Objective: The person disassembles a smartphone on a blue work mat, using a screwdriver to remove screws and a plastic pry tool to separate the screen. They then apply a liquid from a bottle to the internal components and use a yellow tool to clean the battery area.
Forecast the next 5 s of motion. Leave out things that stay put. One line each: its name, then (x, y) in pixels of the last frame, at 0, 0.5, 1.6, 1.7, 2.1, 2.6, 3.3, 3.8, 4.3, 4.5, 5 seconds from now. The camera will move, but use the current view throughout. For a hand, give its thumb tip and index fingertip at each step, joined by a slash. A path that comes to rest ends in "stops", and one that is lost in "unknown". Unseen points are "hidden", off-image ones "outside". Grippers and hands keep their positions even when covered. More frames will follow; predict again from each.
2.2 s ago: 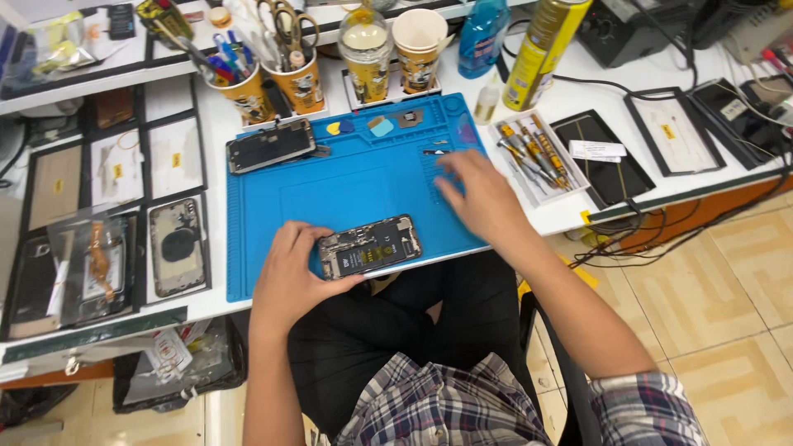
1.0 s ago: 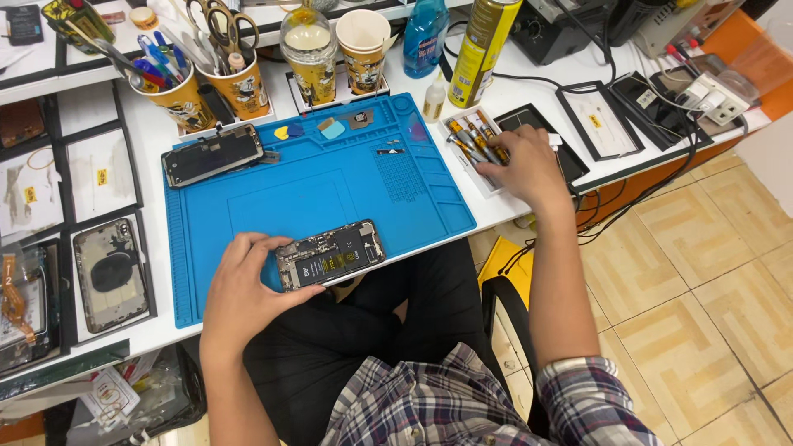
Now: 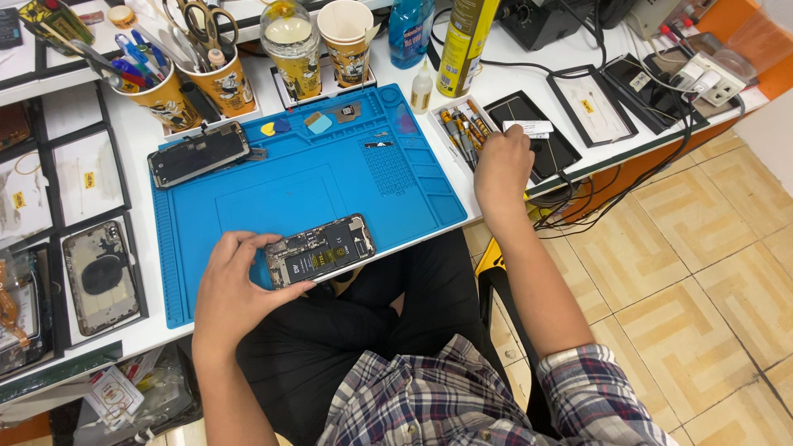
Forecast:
yellow-handled flat pry tool: hidden hidden hidden hidden (499, 133) (443, 207) (365, 229) (371, 271) (375, 286) (376, 292) (370, 295)
left hand: (308, 290)/(276, 241) (309, 290)/(276, 241) (309, 289)/(275, 244) (310, 285)/(276, 242) (311, 281)/(270, 238) (308, 285)/(277, 235) (307, 283)/(277, 234) (307, 290)/(280, 237) (307, 289)/(280, 236) (309, 285)/(281, 237) (315, 274)/(300, 232)
right hand: (483, 157)/(493, 151) (484, 155)/(490, 151) (495, 139)/(495, 144) (500, 135)/(501, 140) (527, 131)/(522, 121) (433, 246)/(428, 238) (351, 250)/(346, 247) (357, 267)/(349, 264) (359, 272)/(348, 266) stops

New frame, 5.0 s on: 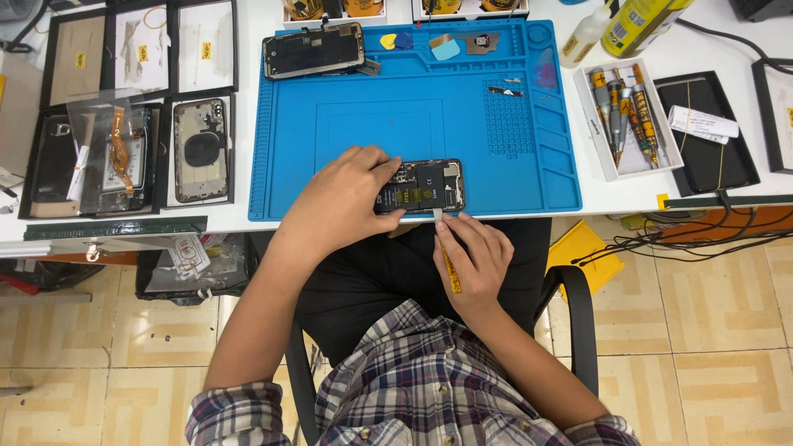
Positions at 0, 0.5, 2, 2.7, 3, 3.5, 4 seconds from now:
black phone battery: (413, 195) (413, 195) (413, 195) (428, 188) (429, 186) (429, 180) (411, 161)
yellow-handled flat pry tool: (447, 256) (452, 252) (434, 257) (449, 253) (448, 251) (452, 247) (460, 247)
left hand: (399, 216)/(396, 168) (396, 213)/(394, 172) (400, 207)/(419, 166) (415, 204)/(421, 188) (416, 203)/(422, 188) (415, 192)/(422, 181) (405, 163)/(409, 159)
right hand: (440, 232)/(436, 222) (438, 223)/(442, 211) (423, 231)/(419, 218) (439, 224)/(440, 207) (437, 225)/(439, 209) (438, 225)/(439, 208) (443, 226)/(444, 211)

